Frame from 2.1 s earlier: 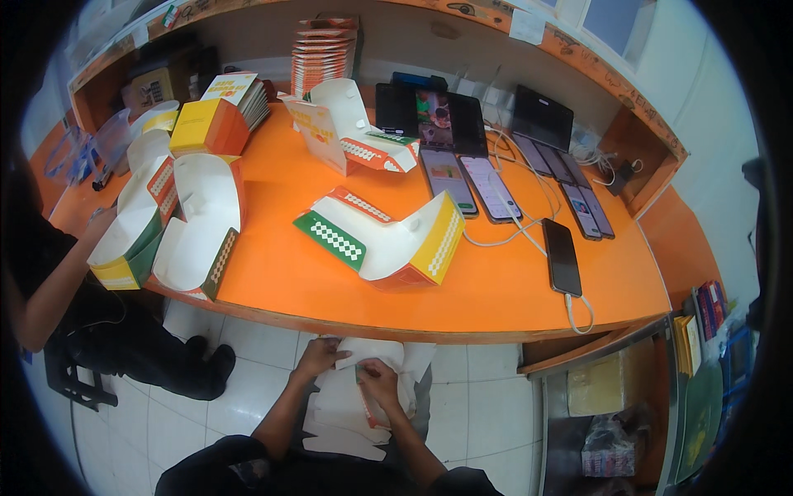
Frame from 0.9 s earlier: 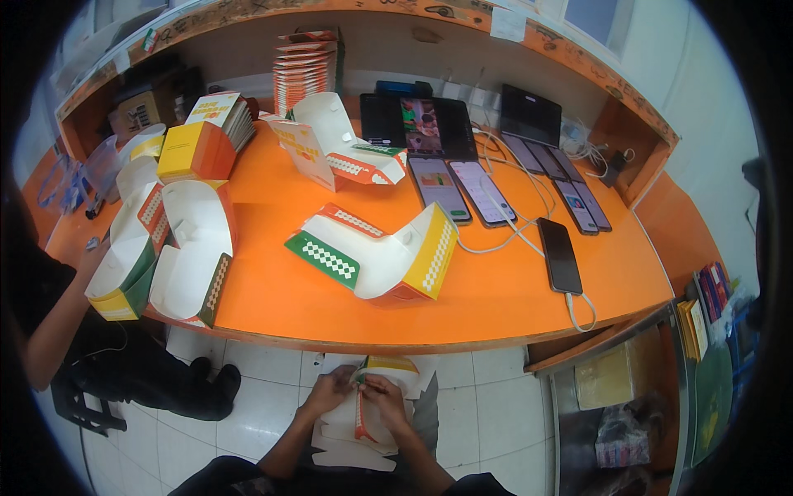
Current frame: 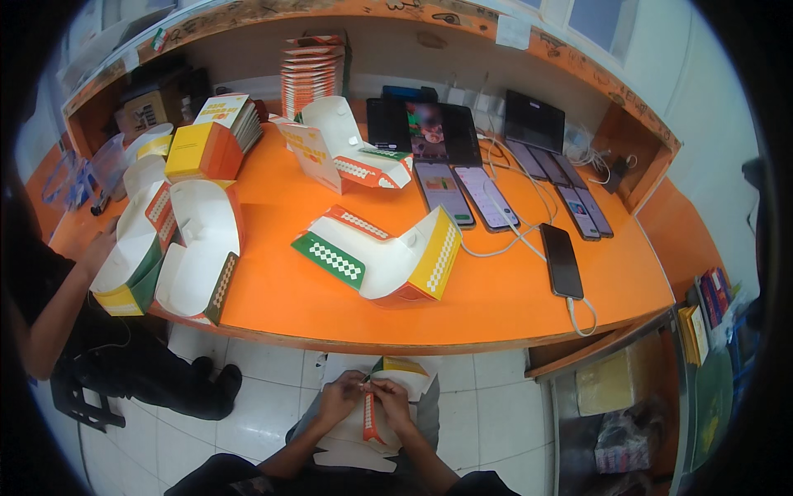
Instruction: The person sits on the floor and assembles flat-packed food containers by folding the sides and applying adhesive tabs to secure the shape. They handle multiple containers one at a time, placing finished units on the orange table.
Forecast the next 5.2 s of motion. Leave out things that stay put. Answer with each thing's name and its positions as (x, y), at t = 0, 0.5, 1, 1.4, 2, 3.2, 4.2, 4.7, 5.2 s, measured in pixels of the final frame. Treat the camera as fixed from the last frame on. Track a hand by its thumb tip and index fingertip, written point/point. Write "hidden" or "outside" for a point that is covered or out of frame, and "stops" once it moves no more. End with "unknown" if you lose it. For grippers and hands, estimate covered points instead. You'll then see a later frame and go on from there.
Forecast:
orange, green and yellow food container: (389, 397) (383, 400) (383, 401) (383, 401) (383, 401) (409, 377) (391, 378) (390, 380) (383, 377)
left hand: (364, 387)/(361, 378) (358, 393)/(353, 383) (360, 396)/(359, 389) (358, 394)/(355, 390) (363, 396)/(354, 381) (381, 416)/(382, 402) (376, 396)/(364, 391) (373, 397)/(372, 390) (377, 401)/(372, 382)
right hand: (369, 384)/(367, 382) (363, 394)/(362, 390) (363, 392)/(362, 390) (363, 393)/(361, 391) (366, 392)/(364, 390) (406, 414)/(406, 394) (392, 397)/(388, 384) (406, 392)/(416, 384) (394, 395)/(402, 383)

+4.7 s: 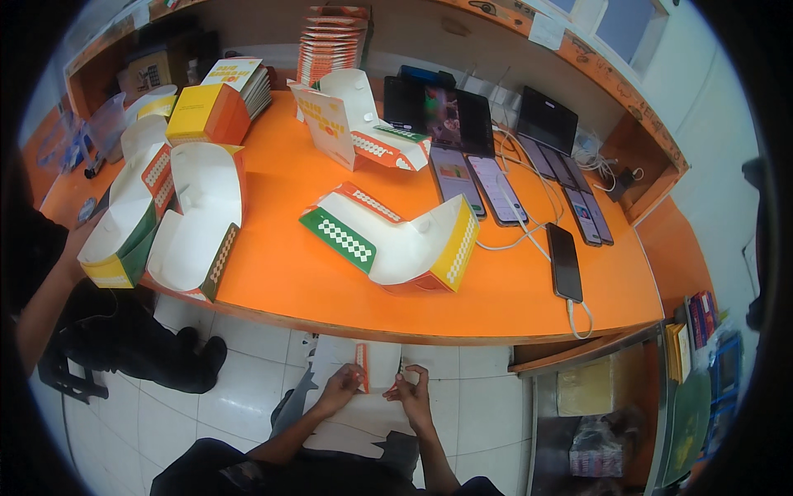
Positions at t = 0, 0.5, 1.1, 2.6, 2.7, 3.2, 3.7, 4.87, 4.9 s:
orange, green and yellow food container: (382, 365) (374, 361) (374, 363) (386, 361) (402, 361) (436, 435) (294, 186) stops
flat white food container blank: (351, 415) (351, 415) (351, 415) (351, 415) (351, 415) (351, 415) (351, 415) (380, 398) (382, 398)
left hand: (362, 380)/(362, 374) (366, 385)/(362, 365) (365, 385)/(365, 369) (364, 381)/(362, 373) (368, 384)/(364, 377) (372, 395)/(373, 376) (365, 403)/(364, 388) (380, 366)/(368, 352) (383, 362)/(370, 349)
right hand: (397, 377)/(407, 371) (384, 380)/(392, 368) (383, 389)/(391, 371) (391, 387)/(394, 377) (408, 387)/(409, 378) (532, 453)/(523, 451) (363, 294)/(374, 248) (392, 357)/(410, 341) (393, 357)/(411, 341)

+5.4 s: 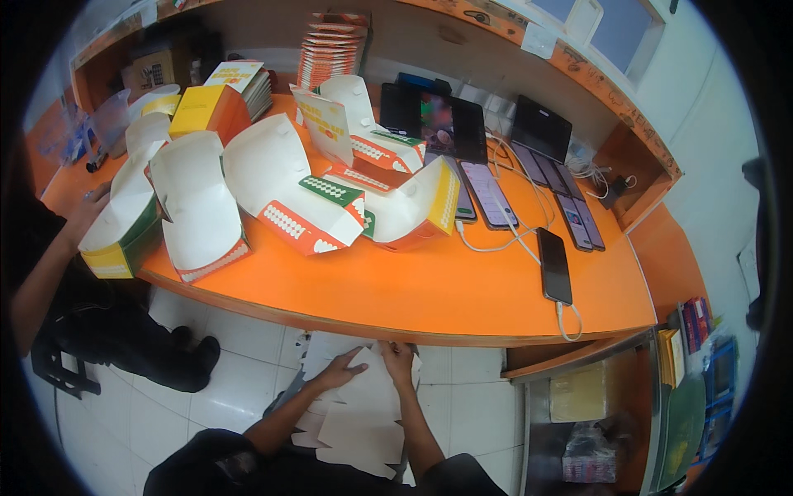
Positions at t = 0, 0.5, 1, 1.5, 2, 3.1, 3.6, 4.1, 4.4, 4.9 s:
flat white food container blank: (365, 403) (362, 408) (378, 408) (403, 397) (395, 399) (405, 393) (408, 394) (410, 393) (408, 391) (386, 401)
left hand: (369, 366)/(364, 346) (364, 357)/(357, 358) (361, 355)/(354, 363) (358, 358)/(361, 356) (350, 346)/(356, 347) (359, 355)/(361, 353) (360, 360)/(364, 356) (364, 362)/(363, 363) (365, 361)/(365, 361) (362, 357)/(360, 351)
right hand: (379, 340)/(386, 340) (386, 360)/(389, 356) (368, 362)/(370, 360) (368, 357)/(370, 353) (358, 353)/(360, 351) (360, 355)/(364, 353) (364, 356)/(368, 353) (373, 358)/(371, 356) (371, 356)/(369, 355) (366, 354)/(361, 354)

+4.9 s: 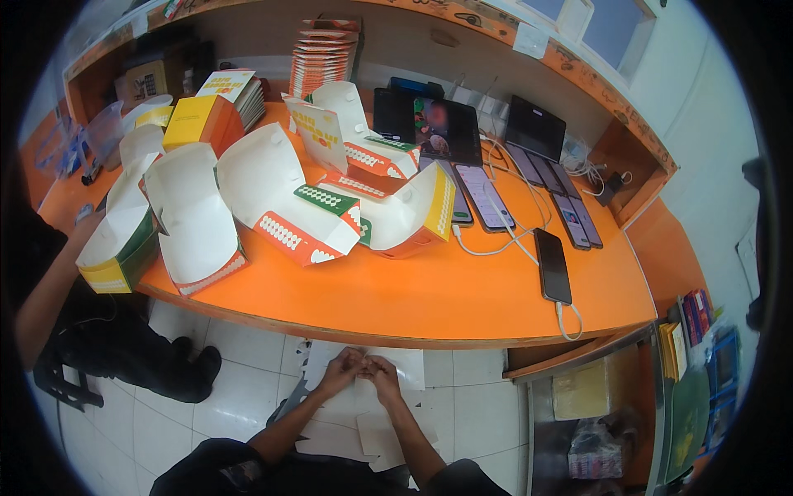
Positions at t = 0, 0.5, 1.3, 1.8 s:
right hand: (367, 360)/(362, 360) (424, 354)/(433, 348) (386, 373)/(385, 366) (386, 363)/(388, 358)

